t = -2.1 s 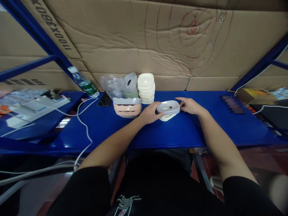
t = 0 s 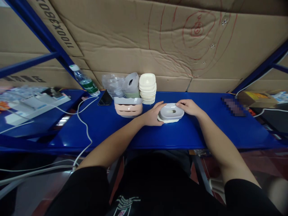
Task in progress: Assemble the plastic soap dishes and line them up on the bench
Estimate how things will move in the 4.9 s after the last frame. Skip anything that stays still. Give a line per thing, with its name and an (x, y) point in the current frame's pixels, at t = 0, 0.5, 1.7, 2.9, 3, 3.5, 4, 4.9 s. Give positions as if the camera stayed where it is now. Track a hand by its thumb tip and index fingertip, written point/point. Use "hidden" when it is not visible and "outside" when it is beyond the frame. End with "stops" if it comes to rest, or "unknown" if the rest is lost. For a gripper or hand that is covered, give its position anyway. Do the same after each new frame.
clear soap dish lid: hidden hidden (106, 83) (169, 101) (168, 103) (169, 108) stops
left hand: (162, 123)/(167, 104) (166, 123)/(165, 104) (113, 79)/(108, 75) (159, 99)/(158, 102) (160, 100)/(158, 99) (167, 121)/(160, 102) (166, 118)/(160, 104) (165, 117)/(160, 105)
right hand: (175, 104)/(175, 107) (173, 107)/(172, 109) (172, 109)/(172, 109) (168, 117)/(170, 90) (169, 117)/(169, 92) (171, 117)/(168, 100) stops

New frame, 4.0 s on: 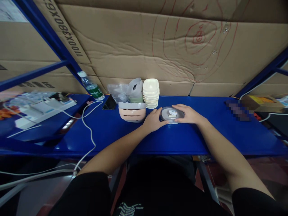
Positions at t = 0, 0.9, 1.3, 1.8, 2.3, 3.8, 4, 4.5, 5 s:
grey soap dish tray: (171, 117) (171, 116) (171, 116) (171, 113) (172, 111) (222, 103) stops
clear soap dish lid: (172, 113) (171, 113) (171, 113) (172, 110) (173, 109) (222, 101) stops
left hand: (169, 122)/(163, 108) (168, 121)/(163, 109) (167, 121)/(162, 112) (165, 120)/(162, 113) (164, 121)/(162, 111) (171, 131)/(172, 122) (171, 131)/(173, 122) (172, 124)/(173, 122) (173, 130)/(173, 127)
right hand: (174, 122)/(170, 106) (173, 123)/(171, 105) (173, 123)/(170, 105) (174, 119)/(171, 104) (174, 119)/(173, 103) (201, 102)/(205, 98) (200, 101)/(204, 97) (181, 111)/(181, 104) (161, 99)/(160, 89)

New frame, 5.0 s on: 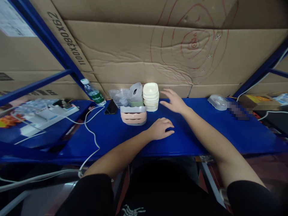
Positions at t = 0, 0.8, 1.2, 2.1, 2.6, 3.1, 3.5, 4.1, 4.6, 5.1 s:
cream soap dish base: (151, 89) (163, 82) (180, 112) (172, 120) (171, 120) (169, 120) (168, 118) (168, 122) stops
grey soap dish tray: (133, 110) (133, 110) (133, 110) (133, 110) (132, 109) (140, 98) (168, 96) (174, 114) (169, 115) (168, 113)
left hand: (173, 131)/(174, 128) (172, 129)/(172, 124) (172, 128)/(168, 113) (168, 126)/(168, 115) unknown
right hand: (161, 102)/(160, 92) (164, 94)/(164, 91) (175, 116)/(177, 115) (173, 111)/(176, 111) (140, 112)/(139, 109) (147, 105)/(150, 104) (176, 96)/(177, 101) (174, 110)/(174, 110) (171, 110)/(170, 109) (172, 108)/(172, 106)

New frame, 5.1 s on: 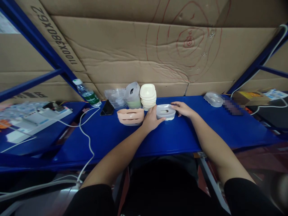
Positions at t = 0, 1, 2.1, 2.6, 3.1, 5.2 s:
clear soap dish lid: hidden hidden (114, 94) (112, 90) (98, 73) (167, 112)
left hand: (165, 118)/(159, 105) (165, 124)/(161, 109) (118, 92)/(114, 92) (111, 87)/(109, 89) (92, 74)/(93, 78) (161, 112)/(159, 106)
right hand: (170, 107)/(169, 104) (173, 110)/(173, 111) (172, 110)/(172, 111) (172, 110)/(172, 111) (171, 110)/(171, 110) (169, 121)/(164, 107)

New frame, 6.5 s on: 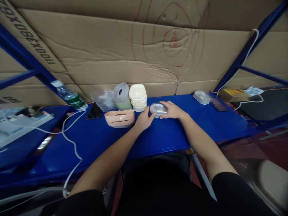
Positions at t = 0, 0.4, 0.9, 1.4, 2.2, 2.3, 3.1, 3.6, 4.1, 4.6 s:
grey soap dish tray: (159, 110) (182, 99) (192, 98) stops
clear soap dish lid: (159, 108) (182, 97) (192, 96) stops
cream soap dish base: (137, 91) (137, 91) (137, 91) (137, 91) (137, 92) (137, 92) (138, 92) (157, 93) (162, 114) (159, 117)
left hand: (155, 113)/(150, 106) (159, 119)/(155, 110) (159, 121)/(156, 112) (159, 120)/(157, 112) (149, 107)/(148, 102) (148, 107)/(147, 102) (151, 107)/(148, 102) (162, 118)/(163, 107) (159, 123)/(155, 124) (144, 113)/(141, 108)
right hand: (160, 119)/(159, 102) (175, 102)/(180, 92) (180, 101)/(183, 97) (170, 101)/(172, 95) (162, 110)/(161, 104) (162, 111)/(161, 105) (161, 112)/(160, 106) (169, 96)/(163, 98) (167, 110)/(168, 110) (166, 113)/(170, 114)

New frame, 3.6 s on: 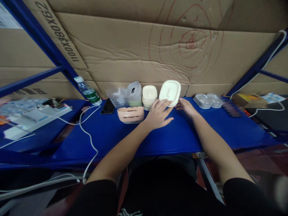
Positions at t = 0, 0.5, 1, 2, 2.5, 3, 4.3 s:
cream soap dish base: (170, 94) (171, 115) (168, 117) (165, 119) (165, 119) (165, 119) (166, 123)
pink soap dish tray: (130, 112) (130, 112) (128, 112) (147, 97) (162, 103) (166, 109) (166, 116)
left hand: (172, 118)/(174, 108) (168, 123)/(163, 124) (154, 112)/(151, 107) (151, 100)/(149, 102) (158, 102)/(155, 105) (157, 105)/(157, 103) (161, 118)/(156, 120)
right hand: (180, 97)/(173, 99) (176, 112)/(177, 111) (175, 114)/(179, 116) (170, 110)/(172, 104) (166, 117)/(171, 95) (174, 116)/(169, 107) (173, 125)/(166, 109)

